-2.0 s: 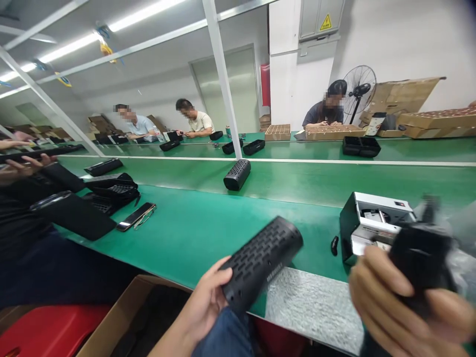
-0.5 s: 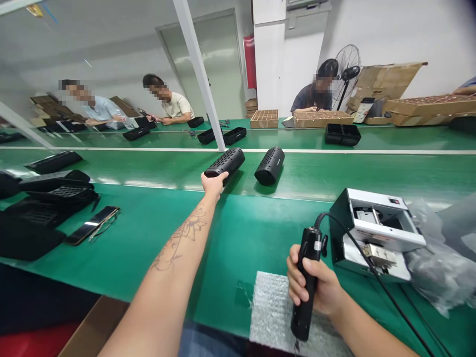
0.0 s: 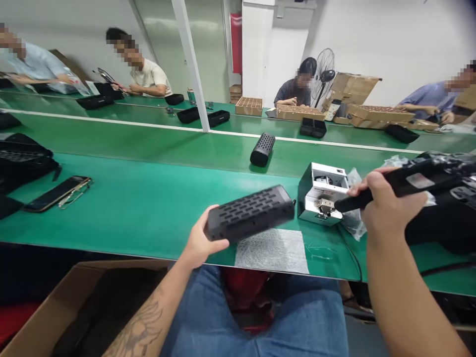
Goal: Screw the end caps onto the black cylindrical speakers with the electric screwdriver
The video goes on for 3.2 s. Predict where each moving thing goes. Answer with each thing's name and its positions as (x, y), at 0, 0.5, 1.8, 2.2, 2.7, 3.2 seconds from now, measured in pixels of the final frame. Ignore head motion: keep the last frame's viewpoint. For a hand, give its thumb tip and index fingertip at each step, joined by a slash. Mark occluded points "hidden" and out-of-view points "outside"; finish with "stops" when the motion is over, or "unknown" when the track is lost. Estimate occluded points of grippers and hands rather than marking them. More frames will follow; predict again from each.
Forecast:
black electric screwdriver: (394, 184) (380, 192) (373, 243) (372, 243) (371, 189) (371, 246)
black cylindrical speaker: (250, 214) (271, 245) (272, 245) (272, 246) (278, 246) (278, 245)
left hand: (230, 241)/(220, 207) (246, 270)/(243, 223) (249, 272)/(244, 227) (250, 272)/(243, 227) (254, 273)/(248, 230) (254, 273)/(248, 229)
right hand: (371, 176)/(377, 179) (355, 187)/(361, 188) (335, 251)/(344, 243) (335, 255)/(342, 246) (347, 179)/(355, 185) (378, 236)/(386, 217)

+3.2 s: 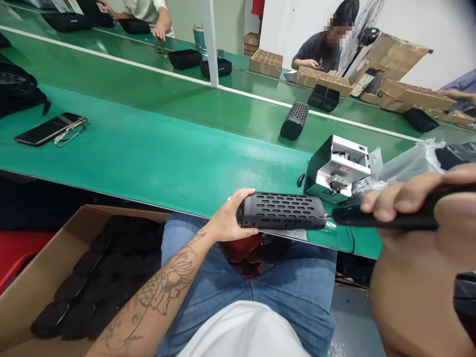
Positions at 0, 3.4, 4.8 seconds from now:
black electric screwdriver: (409, 211) (301, 194) (435, 232)
black cylindrical speaker: (281, 211) (265, 213) (280, 209)
left hand: (255, 231)/(255, 192) (259, 234)/(255, 195) (303, 233)/(299, 194)
right hand: (428, 200)/(440, 183) (247, 225)/(260, 206) (451, 234)/(456, 219)

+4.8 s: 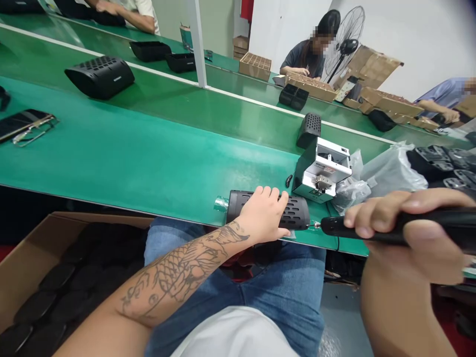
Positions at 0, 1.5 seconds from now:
black electric screwdriver: (402, 228) (390, 183)
right hand: (415, 229)/(419, 215) (386, 166)/(389, 173)

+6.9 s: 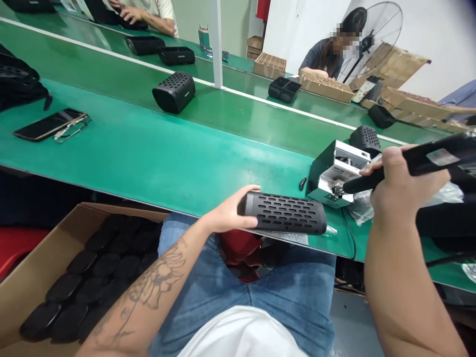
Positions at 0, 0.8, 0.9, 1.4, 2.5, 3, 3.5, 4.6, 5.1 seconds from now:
black electric screwdriver: (405, 167) (334, 185) (303, 186) (285, 194) (332, 195) (452, 251) (429, 226) (435, 187) (428, 183)
black cylindrical speaker: (283, 213) (255, 130) (254, 111) (265, 101) (277, 116) stops
black cylindrical speaker: (174, 92) (174, 92) (174, 92) (174, 92) (222, 129) (280, 210) stops
left hand: (257, 220)/(260, 190) (235, 162)/(216, 143) (239, 144)/(220, 129) (266, 127)/(248, 113) (210, 145)/(195, 122) (254, 226)/(258, 188) (251, 226)/(256, 189) (252, 230)/(256, 191) (252, 230)/(254, 190)
right hand: (388, 152)/(397, 159) (337, 175)/(327, 173) (307, 174)/(300, 174) (287, 178)/(282, 181) (330, 189)/(322, 187) (454, 239)/(467, 232) (380, 215)/(390, 213) (409, 172)/(415, 177) (400, 167)/(408, 174)

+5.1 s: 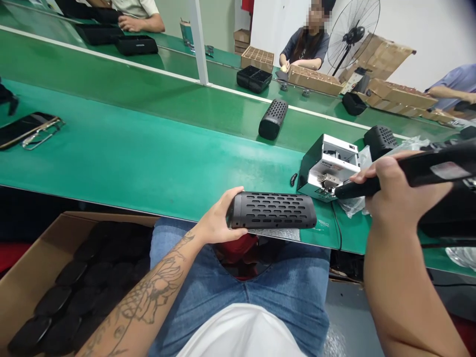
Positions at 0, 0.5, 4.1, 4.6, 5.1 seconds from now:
black electric screwdriver: (409, 174) (379, 211) hidden (387, 160) (387, 171)
black cylindrical speaker: (272, 210) (271, 211) (260, 216) (275, 226) (270, 206)
left hand: (243, 230)/(243, 189) (245, 230)/(244, 189) (253, 238)/(245, 196) (273, 292)/(294, 276) (285, 228)/(291, 195)
right hand: (383, 159)/(390, 166) (336, 215)/(341, 203) unknown

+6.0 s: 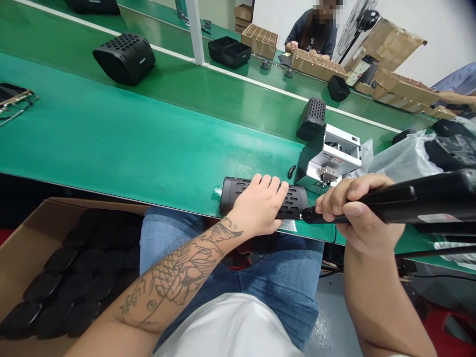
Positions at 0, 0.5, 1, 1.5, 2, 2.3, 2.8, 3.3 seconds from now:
black electric screwdriver: (394, 201) (404, 186) (403, 160) (371, 210) (362, 201) (354, 202) (399, 158) (404, 157)
left hand: (283, 219)/(285, 186) (284, 219)/(286, 186) (279, 230)/(289, 189) (263, 223)/(269, 184) (261, 221)/(268, 184) (261, 221)/(266, 185) (262, 221)/(267, 183) (255, 218)/(261, 181)
right hand: (342, 207)/(357, 200) (401, 167)/(403, 170) (379, 146)/(385, 153) (342, 212)/(348, 200) (297, 207)/(312, 200) (288, 214)/(303, 201) (388, 138)/(388, 146) (385, 141)/(387, 152)

